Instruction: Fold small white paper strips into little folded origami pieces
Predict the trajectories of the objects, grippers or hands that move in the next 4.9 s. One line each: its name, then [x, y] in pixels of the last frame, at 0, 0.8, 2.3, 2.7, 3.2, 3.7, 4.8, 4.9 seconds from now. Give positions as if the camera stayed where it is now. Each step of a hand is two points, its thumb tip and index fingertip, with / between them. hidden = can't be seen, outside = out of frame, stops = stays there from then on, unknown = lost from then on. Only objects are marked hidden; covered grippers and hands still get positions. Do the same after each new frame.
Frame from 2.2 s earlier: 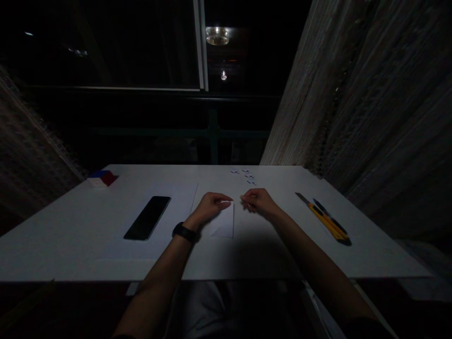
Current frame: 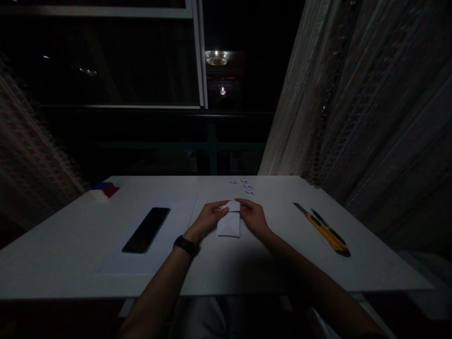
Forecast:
left hand: [230, 210]/[231, 202] [228, 206]/[229, 210] [230, 205]/[230, 213] [227, 204]/[228, 211] [227, 203]/[226, 212] [229, 207]/[225, 208] [232, 208]/[230, 203] [233, 210]/[230, 203]
right hand: [238, 210]/[235, 200] [235, 212]/[229, 208] [233, 210]/[237, 209] [231, 216]/[232, 207] [232, 218]/[229, 209] [231, 216]/[230, 209] [233, 212]/[235, 211] [233, 213]/[235, 212]

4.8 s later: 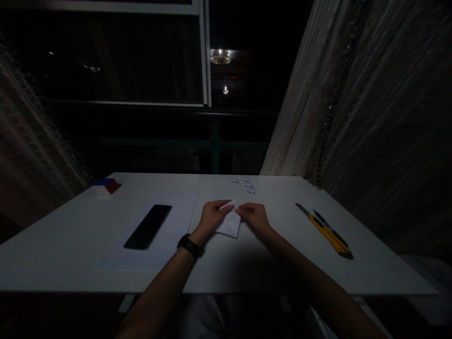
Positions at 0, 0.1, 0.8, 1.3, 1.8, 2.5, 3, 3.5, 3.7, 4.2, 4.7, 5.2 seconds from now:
folded white paper: [229, 221] [228, 221] [227, 223] [227, 227] [228, 230] [228, 229] [229, 230] [229, 226] [229, 226] [232, 230] [229, 227] [227, 232]
left hand: [234, 207]/[233, 202] [235, 209]/[232, 202] [235, 210]/[231, 204] [237, 216]/[229, 206] [238, 219]/[228, 213] [239, 220]/[234, 216] [239, 221]/[234, 213] [234, 211]/[233, 216] [233, 211]/[231, 215] [238, 215]/[235, 218] [235, 211]/[230, 214] [236, 215]/[232, 221]
right hand: [235, 211]/[237, 210] [235, 212]/[237, 211] [234, 213]/[237, 213] [233, 215]/[235, 213] [233, 218]/[236, 218] [235, 216]/[237, 219] [236, 216]/[236, 219] [234, 214]/[237, 216] [233, 218]/[237, 217] [234, 219]/[240, 219] [233, 218]/[242, 221] [235, 222]/[239, 221]

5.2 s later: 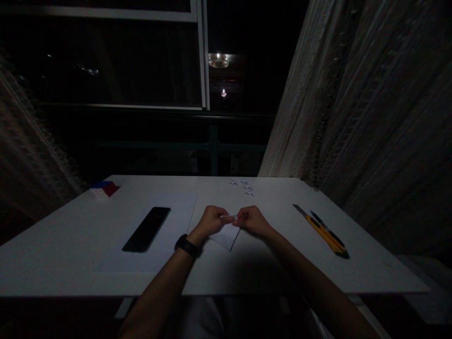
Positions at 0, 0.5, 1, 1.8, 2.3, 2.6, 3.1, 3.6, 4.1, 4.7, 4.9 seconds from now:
folded white paper: [226, 234] [226, 232] [226, 233] [224, 231] [225, 225] [227, 229] [228, 230] [228, 230] [229, 229] [231, 226] [233, 227]
left hand: [234, 217]/[230, 222] [234, 216]/[234, 219] [233, 217]/[234, 220] [232, 213]/[231, 216] [230, 209]/[229, 211] [233, 213]/[232, 216] [235, 215]/[234, 218] [235, 219]/[229, 217] [232, 209]/[230, 213] [232, 207]/[230, 210] [233, 209]/[231, 209]
right hand: [233, 224]/[238, 223] [233, 221]/[240, 220] [234, 219]/[239, 222] [234, 214]/[239, 223] [233, 217]/[237, 221] [234, 215]/[239, 220] [236, 209]/[238, 215] [234, 213]/[235, 215] [233, 214]/[236, 220] [235, 211]/[234, 216] [237, 209]/[237, 216]

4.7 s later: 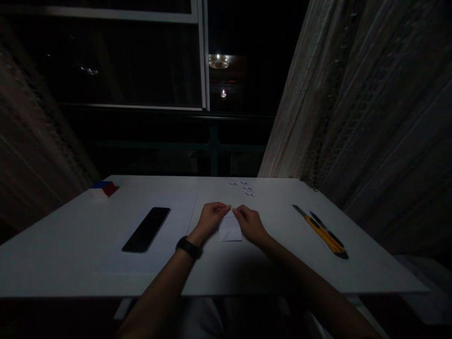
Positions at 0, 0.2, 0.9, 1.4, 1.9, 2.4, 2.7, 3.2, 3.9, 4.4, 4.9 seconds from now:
folded white paper: [230, 227] [233, 227] [235, 224] [236, 223] [233, 226] [233, 220] [232, 217] [229, 213] [232, 217] [233, 220] [232, 214]
left hand: [232, 208]/[230, 211] [233, 209]/[231, 210] [233, 210]/[230, 210] [234, 212]/[231, 209] [233, 215]/[232, 212] [231, 212]/[229, 207] [231, 212]/[227, 208] [229, 209]/[226, 200] [230, 213]/[232, 208] [234, 212]/[235, 218] [231, 210]/[231, 211]
right hand: [235, 212]/[234, 217] [237, 210]/[237, 216] [238, 207]/[239, 214] [237, 208]/[240, 215] [234, 211]/[237, 217] [236, 212]/[237, 211] [236, 212]/[238, 203] [239, 208]/[241, 204] [241, 213]/[240, 209] [241, 211]/[239, 213] [240, 210]/[243, 198]

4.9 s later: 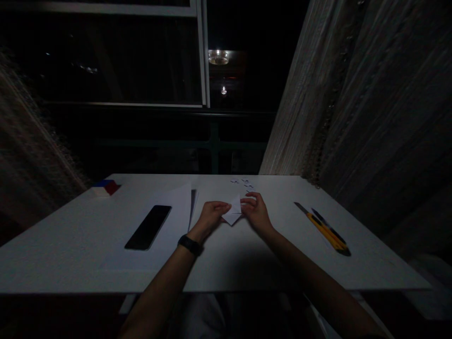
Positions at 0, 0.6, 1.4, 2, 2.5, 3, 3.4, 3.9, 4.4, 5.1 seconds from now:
right hand: [241, 207]/[245, 195] [240, 205]/[236, 207] [238, 207]/[236, 207] [238, 207]/[235, 210] [239, 206]/[237, 209] [240, 204]/[236, 206] [242, 203]/[238, 205] [239, 208]/[236, 209] [238, 209]/[236, 208] [241, 205]/[245, 200]

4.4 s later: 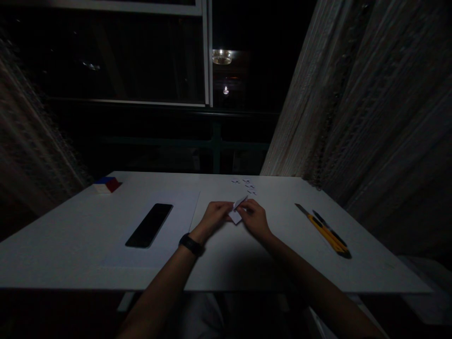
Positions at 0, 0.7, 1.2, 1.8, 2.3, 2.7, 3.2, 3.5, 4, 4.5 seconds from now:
right hand: [239, 209]/[237, 208] [242, 205]/[246, 200] [242, 207]/[238, 201] [244, 208]/[239, 206] [236, 211]/[237, 204] [237, 211]/[240, 207] [238, 207]/[238, 206] [239, 206]/[239, 205] [244, 201]/[242, 200] [238, 206]/[238, 206]

